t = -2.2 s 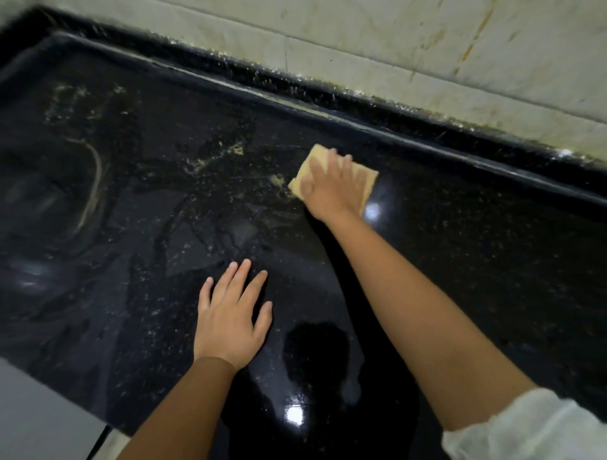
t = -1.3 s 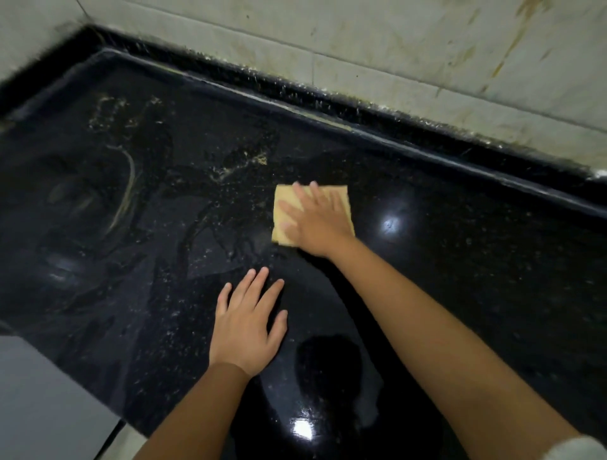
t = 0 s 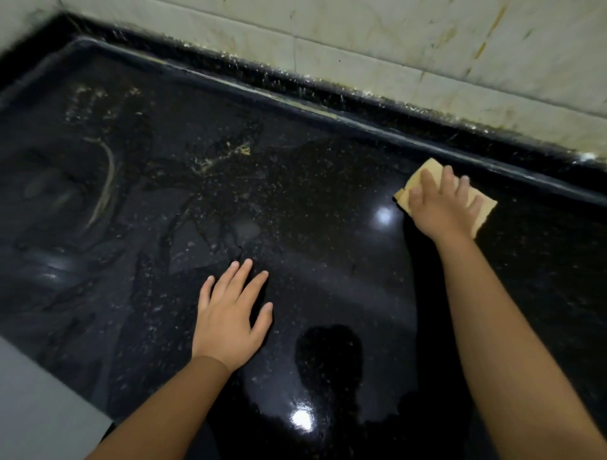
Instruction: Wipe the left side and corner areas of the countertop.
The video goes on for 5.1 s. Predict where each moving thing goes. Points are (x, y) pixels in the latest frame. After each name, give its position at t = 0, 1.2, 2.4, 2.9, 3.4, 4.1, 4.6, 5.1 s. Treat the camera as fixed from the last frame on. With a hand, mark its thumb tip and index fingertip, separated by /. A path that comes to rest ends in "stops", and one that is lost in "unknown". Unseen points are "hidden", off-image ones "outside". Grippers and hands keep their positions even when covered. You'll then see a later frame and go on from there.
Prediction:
folded yellow cleaning cloth: (445, 197) (290, 234) (202, 337) (108, 346) (138, 286) (141, 268) (137, 377) (119, 282)
left hand: (266, 300)/(260, 276) (263, 304)/(259, 288) (32, 299)/(53, 280) (36, 302)/(59, 284) (36, 302)/(57, 285) outside/(7, 284) (1, 309)/(17, 284) (9, 305)/(32, 290)
right hand: (414, 188)/(422, 171) (264, 253)/(258, 242) (155, 336)/(195, 302) (65, 345)/(93, 328) (90, 279)/(137, 248) (108, 259)/(135, 231) (95, 373)/(129, 353) (75, 275)/(111, 248)

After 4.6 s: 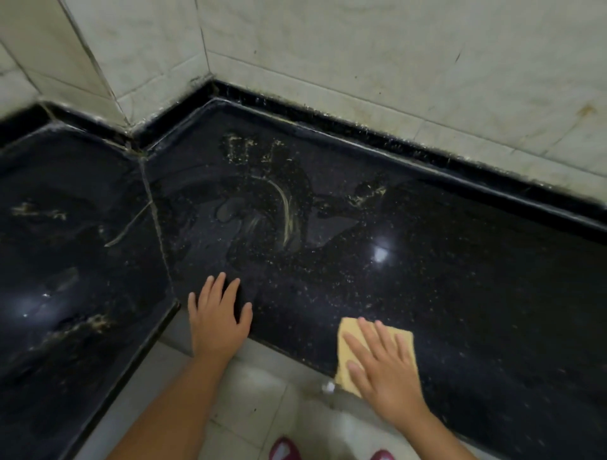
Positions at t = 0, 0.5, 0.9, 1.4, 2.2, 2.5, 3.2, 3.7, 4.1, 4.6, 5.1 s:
folded yellow cleaning cloth: (377, 357) (337, 286) (436, 332) (426, 203) (417, 209) (341, 194) (458, 203) (386, 170) (368, 224) (378, 201) (445, 244)
left hand: (247, 308)/(235, 291) (251, 305)/(239, 298) (255, 290)/(246, 269) (336, 274)/(324, 269) (334, 271)/(320, 263) stops
right hand: (348, 354)/(344, 345) (310, 279)/(312, 261) (408, 322)/(405, 319) (409, 195)/(414, 187) (398, 207)/(394, 195) (325, 192)/(319, 181) (440, 200)/(440, 190) (370, 165)/(378, 157) (352, 231)/(340, 224) (360, 203)/(357, 188) (425, 238)/(413, 233)

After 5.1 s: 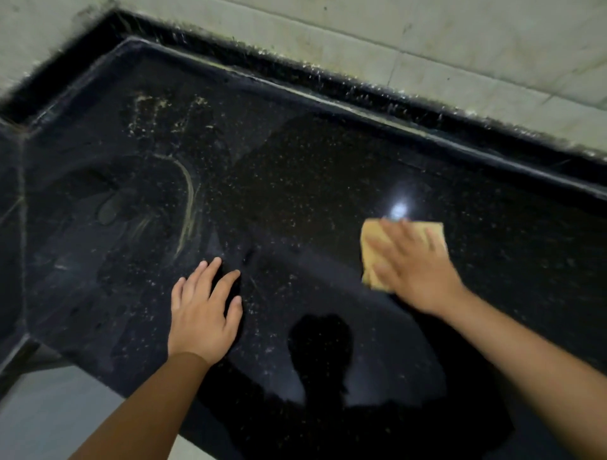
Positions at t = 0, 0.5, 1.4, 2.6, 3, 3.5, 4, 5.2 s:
folded yellow cleaning cloth: (404, 256) (296, 298) (160, 315) (210, 300) (157, 375) (181, 257) (145, 327) (217, 147)
left hand: (236, 294)/(231, 278) (232, 295)/(235, 278) (72, 276)/(96, 264) (88, 272)/(109, 250) (42, 305)/(60, 278) outside/(33, 362) (29, 316)/(38, 279) (62, 284)/(84, 276)
right hand: (370, 250)/(366, 234) (262, 296)/(265, 274) (120, 308)/(148, 299) (180, 286)/(206, 257) (105, 364)/(149, 346) (146, 251)/(171, 224) (83, 336)/(152, 291) (187, 146)/(203, 127)

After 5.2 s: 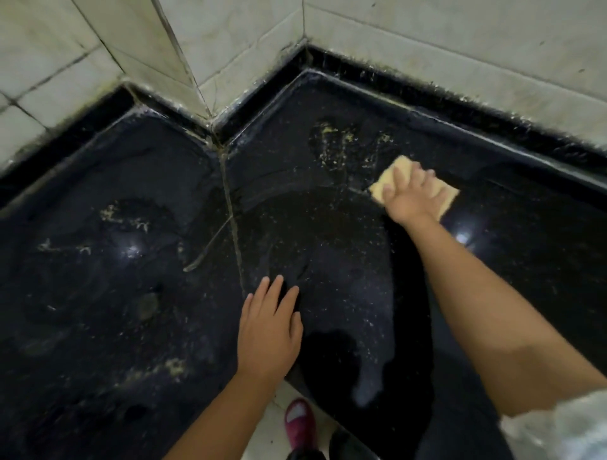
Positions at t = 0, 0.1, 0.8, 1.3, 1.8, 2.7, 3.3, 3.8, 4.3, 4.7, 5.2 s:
folded yellow cleaning cloth: (414, 190) (372, 202) (479, 173) (471, 216) (456, 152) (412, 133) (373, 190) (373, 177) (496, 191) (394, 213) (453, 174)
left hand: (295, 314)/(293, 303) (299, 292)/(295, 279) (333, 233)/(319, 223) (329, 230)/(321, 209) (332, 233)/(319, 224) (329, 234)/(318, 224) (328, 233)/(318, 226) (331, 231)/(318, 222) (329, 231)/(320, 215) (335, 230)/(320, 219) (319, 229)/(314, 216)
right hand: (386, 186)/(396, 168) (346, 202)/(347, 181) (452, 162)/(467, 149) (445, 219)/(439, 198) (431, 145)/(445, 133) (389, 132)/(393, 117) (354, 204)/(338, 188) (350, 176)/(346, 157) (467, 183)/(472, 167) (371, 209)/(363, 193) (428, 166)/(437, 152)

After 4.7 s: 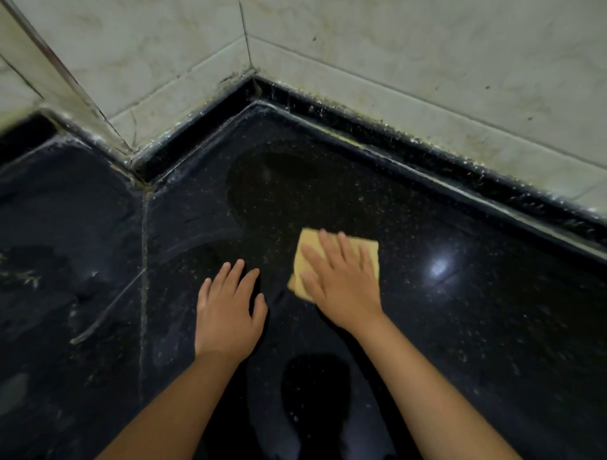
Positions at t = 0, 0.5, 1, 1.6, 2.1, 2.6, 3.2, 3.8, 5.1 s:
folded yellow cleaning cloth: (335, 268) (404, 222) (295, 147) (239, 198) (249, 200) (306, 183) (263, 126) (237, 251) (164, 278)
left hand: (261, 290)/(253, 272) (247, 286)/(245, 269) (169, 217)/(174, 201) (171, 218)/(174, 196) (167, 228)/(167, 226) (169, 213)/(172, 221) (169, 225)/(173, 216) (149, 224)/(158, 223) (121, 223)/(116, 200)
right hand: (304, 266)/(303, 242) (376, 212)/(388, 195) (270, 145)/(281, 131) (204, 204)/(222, 185) (216, 199)/(227, 179) (280, 184)/(287, 164) (237, 124)/(248, 110) (211, 251)/(219, 247) (119, 280)/(142, 263)

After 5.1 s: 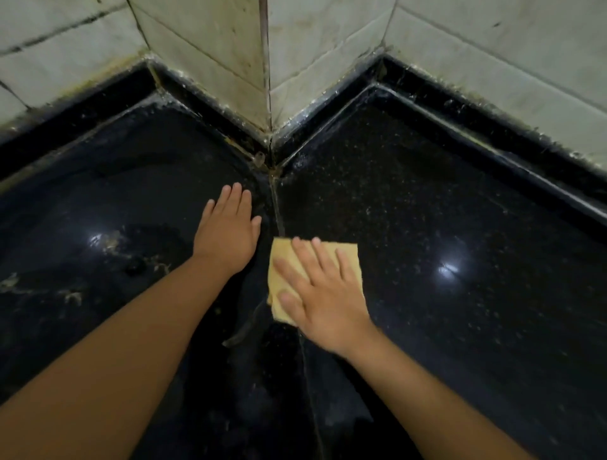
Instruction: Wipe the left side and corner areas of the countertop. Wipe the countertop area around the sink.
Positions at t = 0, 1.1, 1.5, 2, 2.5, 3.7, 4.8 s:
folded yellow cleaning cloth: (316, 282) (407, 448) (267, 435) outside outside outside (279, 369)
left hand: (254, 212)/(242, 183) outside outside outside outside outside outside
right hand: (280, 283)/(277, 259) outside/(344, 407) outside/(216, 402) outside outside outside (238, 391)/(246, 359)

